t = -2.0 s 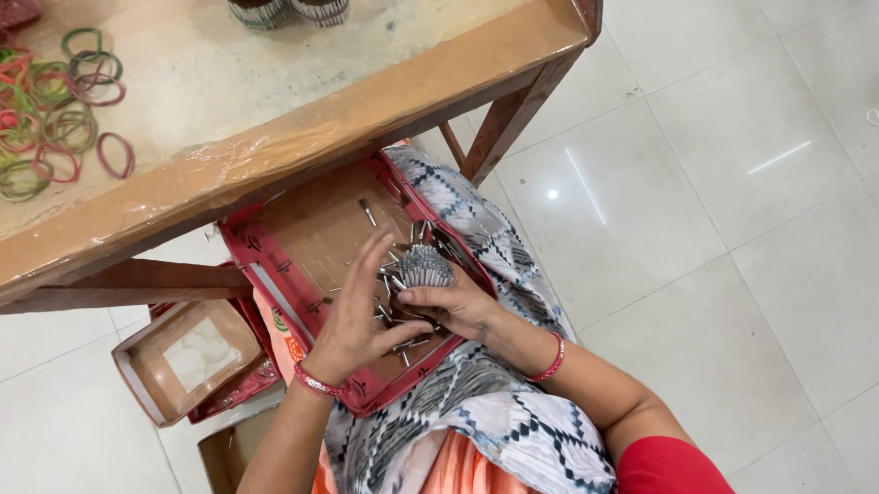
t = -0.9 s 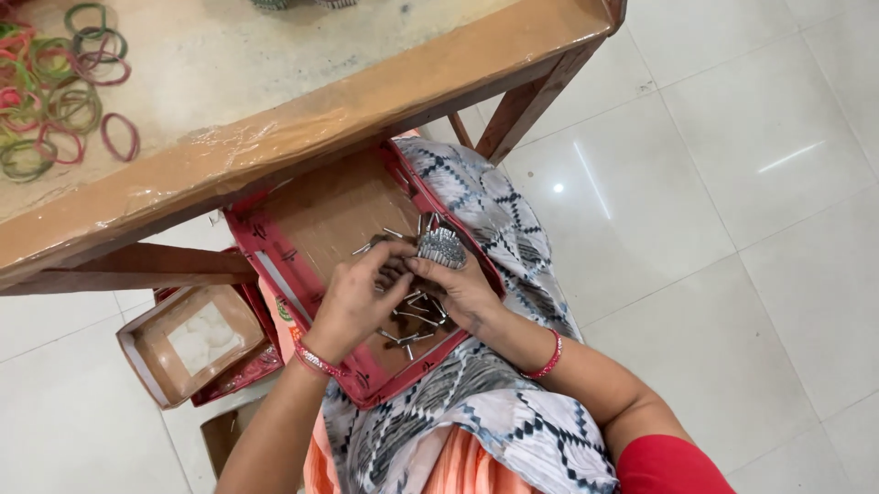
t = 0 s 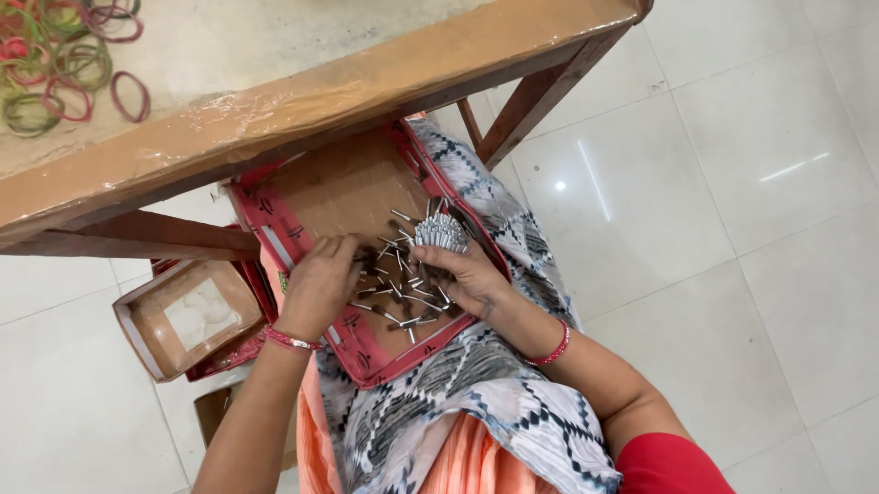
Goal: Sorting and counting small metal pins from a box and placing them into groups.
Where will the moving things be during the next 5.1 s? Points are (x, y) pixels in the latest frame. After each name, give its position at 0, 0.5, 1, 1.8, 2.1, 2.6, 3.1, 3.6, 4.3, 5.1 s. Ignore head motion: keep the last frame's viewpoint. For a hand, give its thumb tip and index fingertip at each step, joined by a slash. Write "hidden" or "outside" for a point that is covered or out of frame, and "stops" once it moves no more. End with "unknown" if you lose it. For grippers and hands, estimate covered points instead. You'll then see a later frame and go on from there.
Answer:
bundle of metal pins with brown bristles: (439, 239) (432, 241) (435, 244) (439, 266) (435, 273) (448, 234) (433, 239) (428, 246) (420, 248) (430, 243)
left hand: (357, 266)/(357, 241) (404, 269)/(395, 245) (408, 290)/(416, 274) (439, 310)/(461, 259) (440, 298)/(449, 250) (410, 257)/(412, 232) (399, 266)/(398, 239) (384, 266)/(386, 244) (389, 283)/(388, 249) (383, 268)/(379, 249)
right hand: (422, 251)/(422, 237) (409, 256)/(410, 233) (425, 255)/(415, 242) (419, 292)/(405, 263) (428, 295)/(414, 274) (426, 247)/(427, 229) (411, 252)/(408, 224) (415, 259)/(412, 245) (399, 265)/(399, 243) (414, 260)/(409, 236)

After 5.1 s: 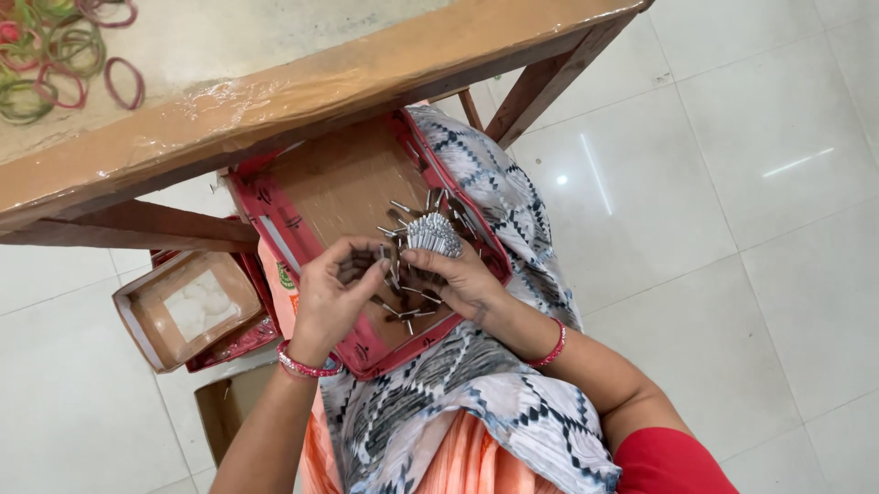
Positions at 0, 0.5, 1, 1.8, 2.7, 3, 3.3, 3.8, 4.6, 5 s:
bundle of metal pins with brown bristles: (431, 240) (432, 243) (435, 240) (434, 242) (430, 271) (435, 280) (434, 294) (461, 230) (451, 226) (458, 224)
left hand: (384, 264)/(380, 246) (394, 252)/(388, 230) (404, 278)/(406, 261) (408, 266)/(391, 227) (433, 311)/(449, 238) (440, 312)/(456, 261) (446, 326)/(458, 271) (375, 222)/(377, 204) (419, 253)/(417, 226) (384, 259)/(389, 240)
right hand: (414, 258)/(410, 233) (418, 255)/(414, 237) (427, 251)/(415, 240) (421, 262)/(416, 235) (412, 291)/(403, 254) (416, 298)/(403, 263) (419, 307)/(404, 281) (441, 242)/(444, 229) (431, 238)/(432, 218) (439, 235)/(443, 215)

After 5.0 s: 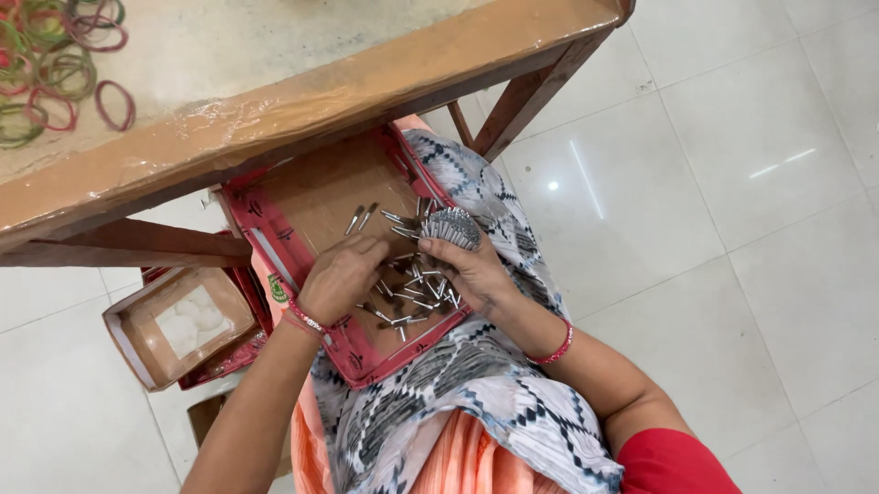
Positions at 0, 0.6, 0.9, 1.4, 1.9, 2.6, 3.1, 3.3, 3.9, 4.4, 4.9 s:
bundle of metal pins with brown bristles: (449, 232) (440, 239) (442, 236) (431, 251) (427, 266) (468, 231) (473, 224) (478, 222) (496, 213) (467, 233) (454, 234)
left hand: (377, 269)/(382, 250) (402, 270)/(402, 260) (411, 271)/(405, 250) (395, 259)/(396, 250) (437, 306)/(433, 229) (364, 208)/(359, 200) (425, 231)/(425, 211) (447, 246)/(449, 229) (423, 240)/(433, 213) (426, 242)/(422, 226) (452, 285)/(430, 223)
right hand: (431, 243)/(434, 224) (417, 254)/(423, 235) (423, 247)/(426, 229) (414, 269)/(413, 246) (413, 285)/(404, 257) (449, 252)/(450, 228) (458, 238)/(454, 224) (470, 227)/(458, 224) (478, 224)/(476, 206) (452, 245)/(449, 230) (439, 254)/(433, 231)

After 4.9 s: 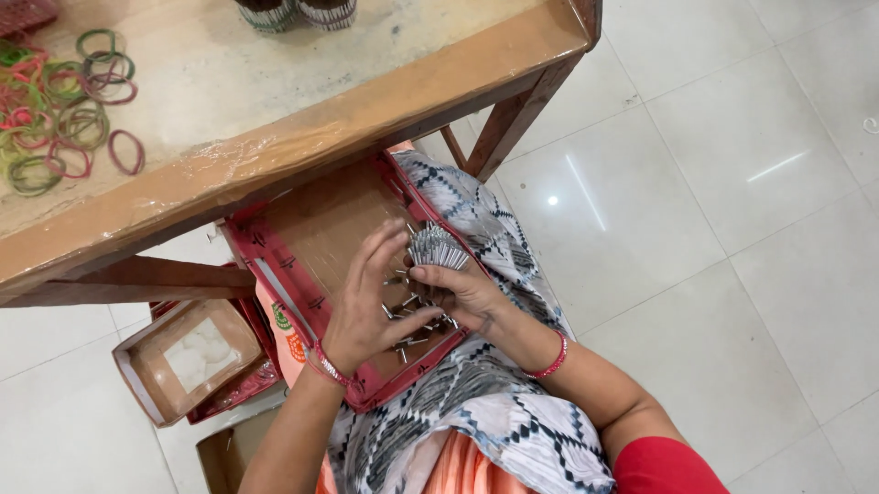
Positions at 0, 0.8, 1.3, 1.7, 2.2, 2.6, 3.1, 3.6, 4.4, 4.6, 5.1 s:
bundle of metal pins with brown bristles: (437, 252) (433, 284) (434, 289) (454, 236) (446, 278) (465, 253) (469, 228) (484, 218) (495, 216) (498, 214) (486, 222)
left hand: (433, 301)/(407, 242) (436, 323)/(460, 267) (349, 201)/(353, 180) (377, 204)/(375, 186) (447, 311)/(432, 239) (388, 207)/(381, 199) (441, 249)/(439, 222) (396, 244)/(392, 225) (419, 261)/(434, 243) (413, 270)/(419, 243) (410, 274)/(417, 255)
right hand: (423, 272)/(417, 250) (420, 300)/(408, 272) (417, 319)/(416, 287) (441, 251)/(432, 247) (428, 293)/(419, 262) (444, 283)/(440, 255) (447, 239)/(449, 222) (460, 234)/(463, 223) (473, 230)/(475, 216) (475, 229)/(480, 213) (462, 237)/(465, 218)

